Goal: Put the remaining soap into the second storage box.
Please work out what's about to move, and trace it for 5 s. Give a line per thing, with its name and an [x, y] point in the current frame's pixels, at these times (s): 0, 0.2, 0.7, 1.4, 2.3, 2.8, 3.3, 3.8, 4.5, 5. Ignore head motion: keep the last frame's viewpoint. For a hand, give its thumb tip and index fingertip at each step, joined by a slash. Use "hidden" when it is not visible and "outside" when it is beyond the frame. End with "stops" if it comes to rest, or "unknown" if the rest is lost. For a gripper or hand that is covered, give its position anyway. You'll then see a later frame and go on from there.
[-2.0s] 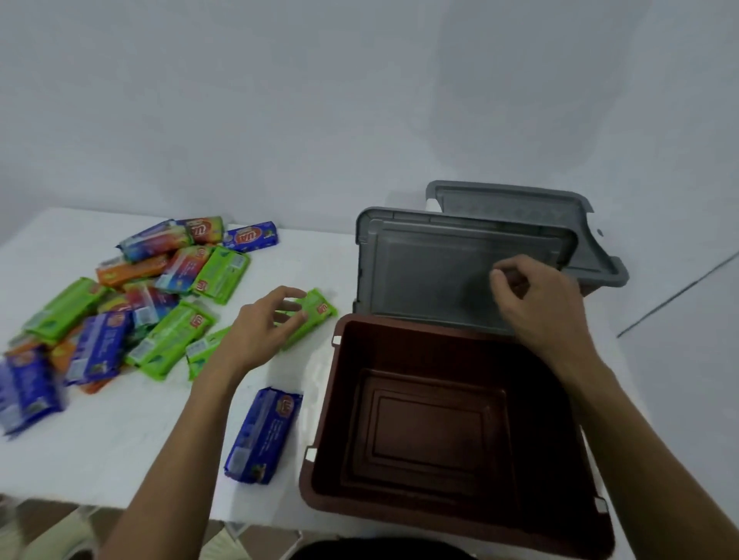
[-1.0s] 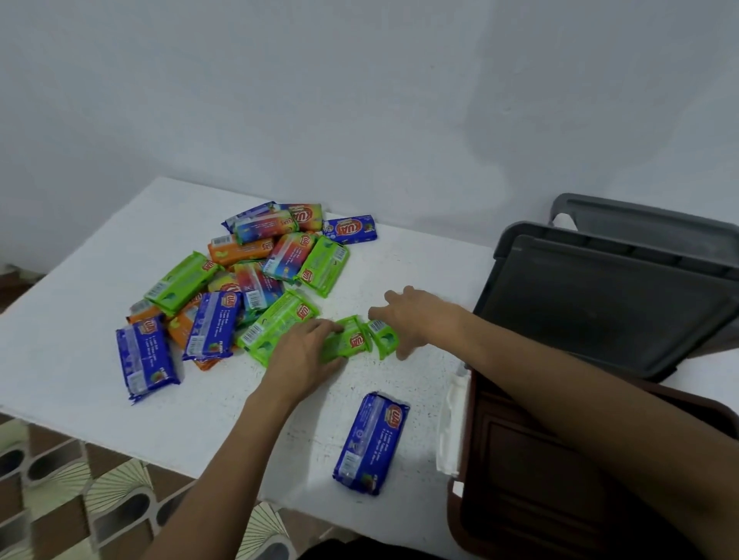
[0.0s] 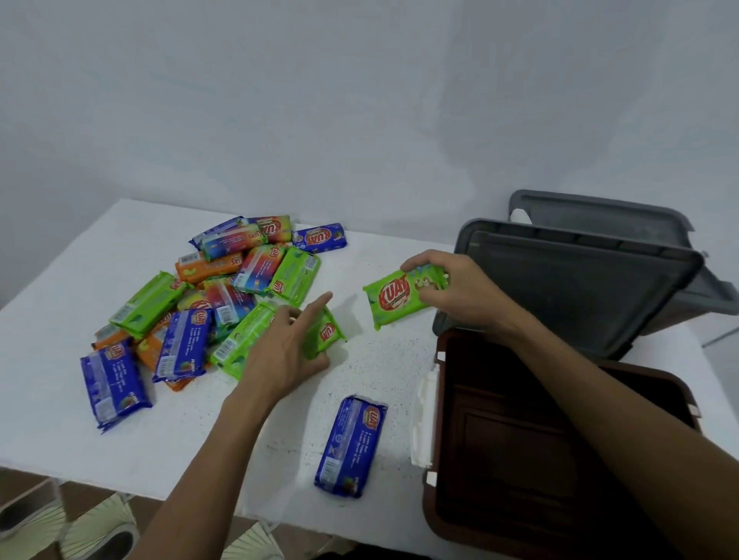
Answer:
green soap packet: [404, 293] [435, 291] [563, 346] [509, 407] [530, 429] [530, 429] [530, 429] hidden hidden hidden
green soap packet: [319, 334] [330, 316] [414, 286] [460, 319] [464, 318] [510, 348] [502, 398] [484, 404] stops
left hand: [332, 356]/[327, 292] [343, 336]/[340, 286] [408, 312]/[384, 265] [448, 341]/[427, 297] [453, 342]/[434, 295] [490, 377]/[474, 314] [457, 360]/[462, 330] [454, 361]/[460, 330] [378, 358]/[385, 342] [261, 342]/[247, 329]
right hand: [421, 291]/[404, 274] [449, 287]/[438, 265] [565, 351]/[554, 311] [503, 424]/[494, 389] [520, 381]/[520, 371] [550, 364]/[534, 333] [522, 410]/[515, 378] [504, 421]/[500, 389] [478, 325]/[468, 306] [309, 288]/[302, 264]

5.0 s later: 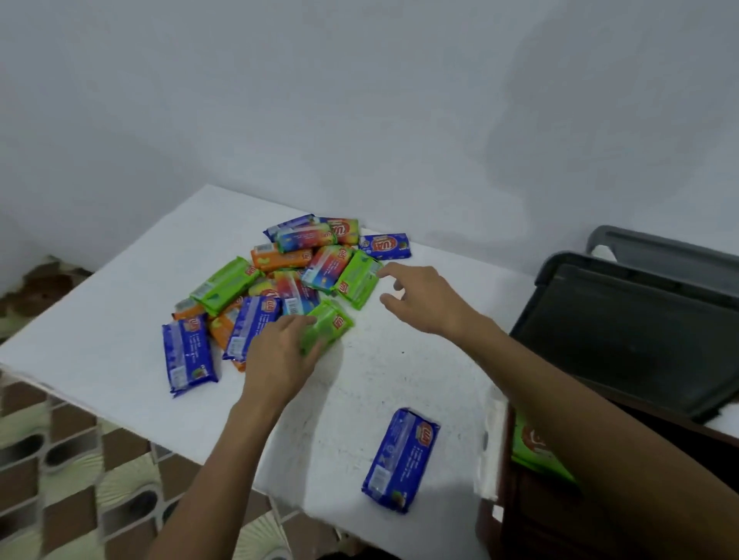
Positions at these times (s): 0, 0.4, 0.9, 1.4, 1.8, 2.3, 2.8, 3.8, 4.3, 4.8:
green soap packet: [359, 278] [353, 274] [357, 273] [400, 282] [460, 296] [620, 360] [675, 442] [634, 485] stops
green soap packet: [324, 326] [327, 324] [332, 328] [324, 313] [379, 301] [489, 325] [552, 352] [560, 363] [620, 400] [596, 442]
left hand: [327, 339]/[313, 324] [330, 344]/[312, 317] [335, 344]/[319, 312] [347, 330]/[315, 269] [389, 317]/[358, 279] [478, 343]/[470, 306] [534, 365]/[529, 323] [538, 371]/[540, 327] [596, 403]/[593, 353] [526, 388]/[542, 368]
right hand: [383, 294]/[377, 269] [344, 288]/[336, 268] [349, 301]/[344, 272] [417, 263]/[405, 265] [474, 309]/[477, 265] [606, 362]/[607, 338] [669, 435]/[667, 406] [627, 433]/[617, 419] [649, 411]/[639, 372] [614, 451]/[609, 418]

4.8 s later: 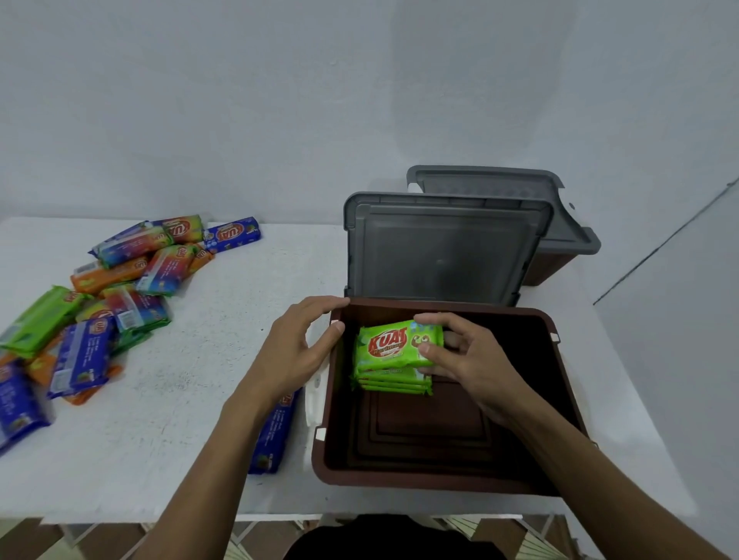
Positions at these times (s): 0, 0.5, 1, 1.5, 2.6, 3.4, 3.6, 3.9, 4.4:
green soap packet: [398, 346] [390, 354] stops
green soap packet: [42, 320] [42, 320] [42, 320] [42, 320] [42, 320] [60, 300] [65, 298] [36, 292] [25, 268]
blue soap packet: [274, 435] [274, 435] [274, 435] [269, 432] [184, 354] [116, 294] [113, 282] [138, 277] [172, 275]
left hand: [340, 322]/[350, 299] [340, 324]/[347, 298] [267, 339]/[276, 321] [125, 361]/[123, 346] [75, 335]/[61, 331] [79, 298]/[44, 297] [86, 296]/[50, 292] [59, 289]/[22, 279] [29, 258]/[9, 246]
right hand: [419, 349]/[413, 324] [411, 353]/[407, 332] [324, 329]/[317, 306] [267, 428]/[229, 393] [177, 349]/[158, 338] [126, 283]/[110, 270] [112, 283]/[113, 262] [134, 287]/[134, 258] [180, 269]/[173, 254]

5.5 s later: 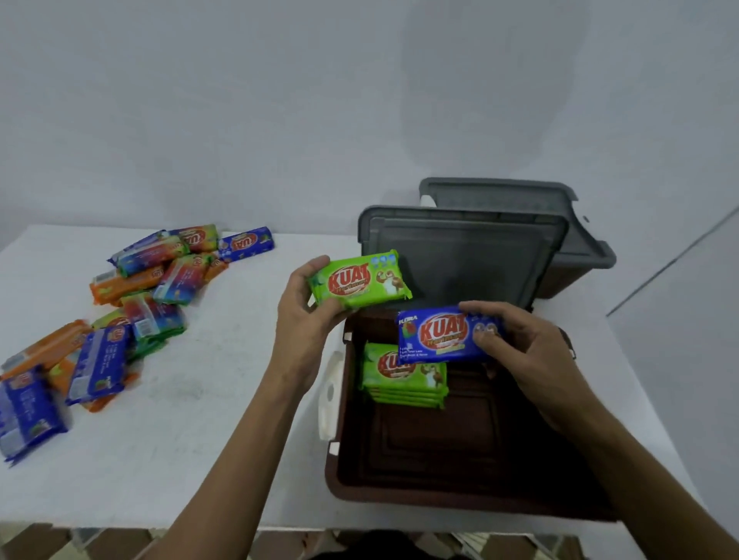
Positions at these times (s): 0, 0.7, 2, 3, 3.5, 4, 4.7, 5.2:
green soap packet: [359, 281] [383, 303] [416, 322] [403, 360] stops
blue soap packet: [448, 334] [480, 385] [468, 395] stops
rainbow soap packet: [181, 278] [181, 278] [181, 278] [181, 278] [181, 278] [181, 278] [184, 276] [222, 273]
left hand: [342, 300]/[330, 262] [365, 323]/[362, 278] [400, 340]/[397, 295] [355, 331]/[364, 312] [299, 336]/[308, 316] [165, 335]/[165, 320] [164, 345]/[146, 319] [163, 324]/[154, 314]
right hand: [478, 333]/[464, 306] [493, 389]/[483, 364] [452, 328]/[442, 302] [424, 360]/[418, 341] [380, 297]/[374, 295] [227, 280]/[224, 273] [172, 281]/[173, 272] [225, 258]/[219, 247]

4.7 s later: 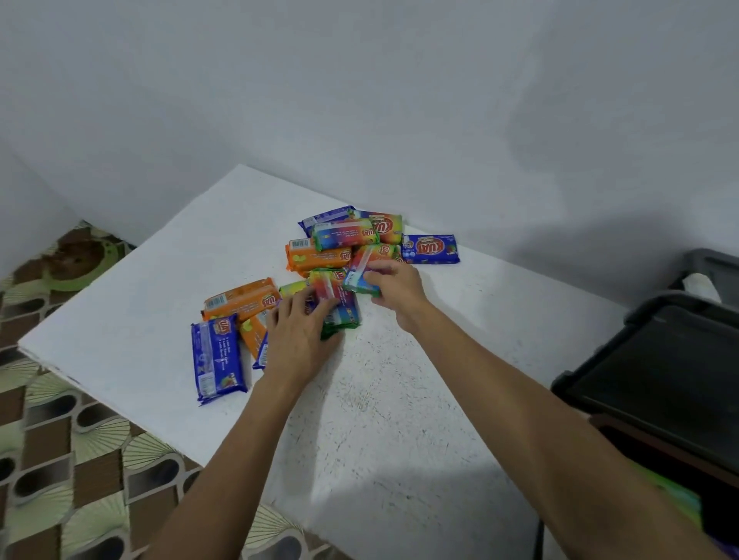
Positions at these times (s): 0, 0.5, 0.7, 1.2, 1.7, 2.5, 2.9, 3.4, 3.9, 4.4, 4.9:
rainbow soap packet: [369, 268] [412, 282] [420, 296] [508, 310] outside outside outside outside outside outside outside
rainbow soap packet: [336, 297] [338, 288] [340, 284] [363, 289] [480, 329] [633, 396] [644, 419] [640, 420] [637, 420] [651, 432] [720, 520]
left hand: [338, 335]/[329, 302] [344, 315]/[338, 300] [345, 296]/[339, 298] [341, 267]/[339, 273] [440, 313]/[447, 291] [611, 390]/[602, 364] [621, 404]/[612, 381] [617, 404]/[605, 381] [612, 405]/[602, 381] [628, 412]/[618, 386] [738, 479]/[695, 412]
right hand: [365, 274]/[366, 264] [427, 270]/[426, 256] [441, 277]/[435, 266] [532, 327]/[511, 283] outside/[673, 357] outside outside outside outside outside outside

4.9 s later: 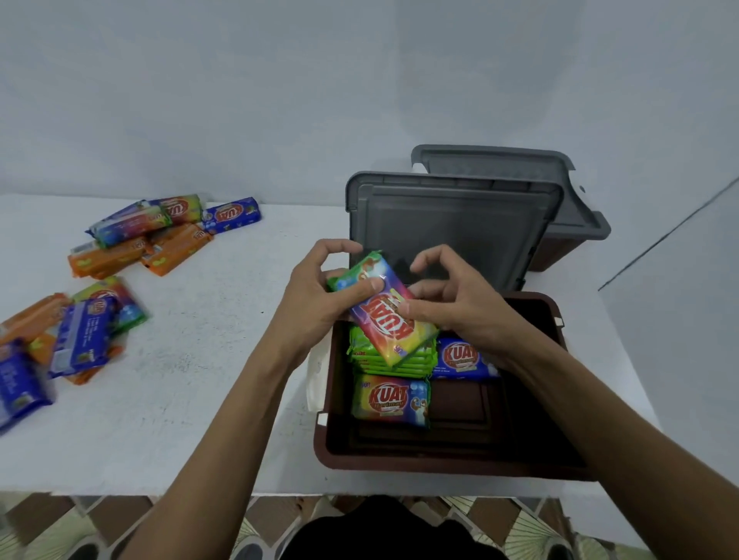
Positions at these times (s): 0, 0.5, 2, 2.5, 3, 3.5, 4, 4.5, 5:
rainbow soap packet: [382, 308] [421, 339] [387, 395] stops
blue soap packet: [231, 214] [231, 214] [231, 214] [231, 214] [231, 214] [217, 218] [247, 234] [236, 236] [336, 229]
blue soap packet: [83, 336] [83, 336] [83, 336] [83, 336] [83, 336] [98, 318] [106, 311] [118, 275] [222, 246]
left hand: [378, 275]/[360, 247] [347, 283]/[347, 277] [346, 302]/[347, 295] [286, 286]/[289, 280] [128, 295]/[124, 292] [115, 313]/[74, 302] [124, 312]/[79, 285] [124, 275]/[79, 231] [207, 263]/[187, 220]
right hand: [400, 307]/[417, 276] [430, 329]/[443, 303] [408, 397]/[405, 378] [346, 268]/[338, 260] [221, 202]/[218, 197] [217, 221]/[214, 200] [229, 240]/[237, 216] [226, 221]/[225, 207] [348, 215]/[340, 202]

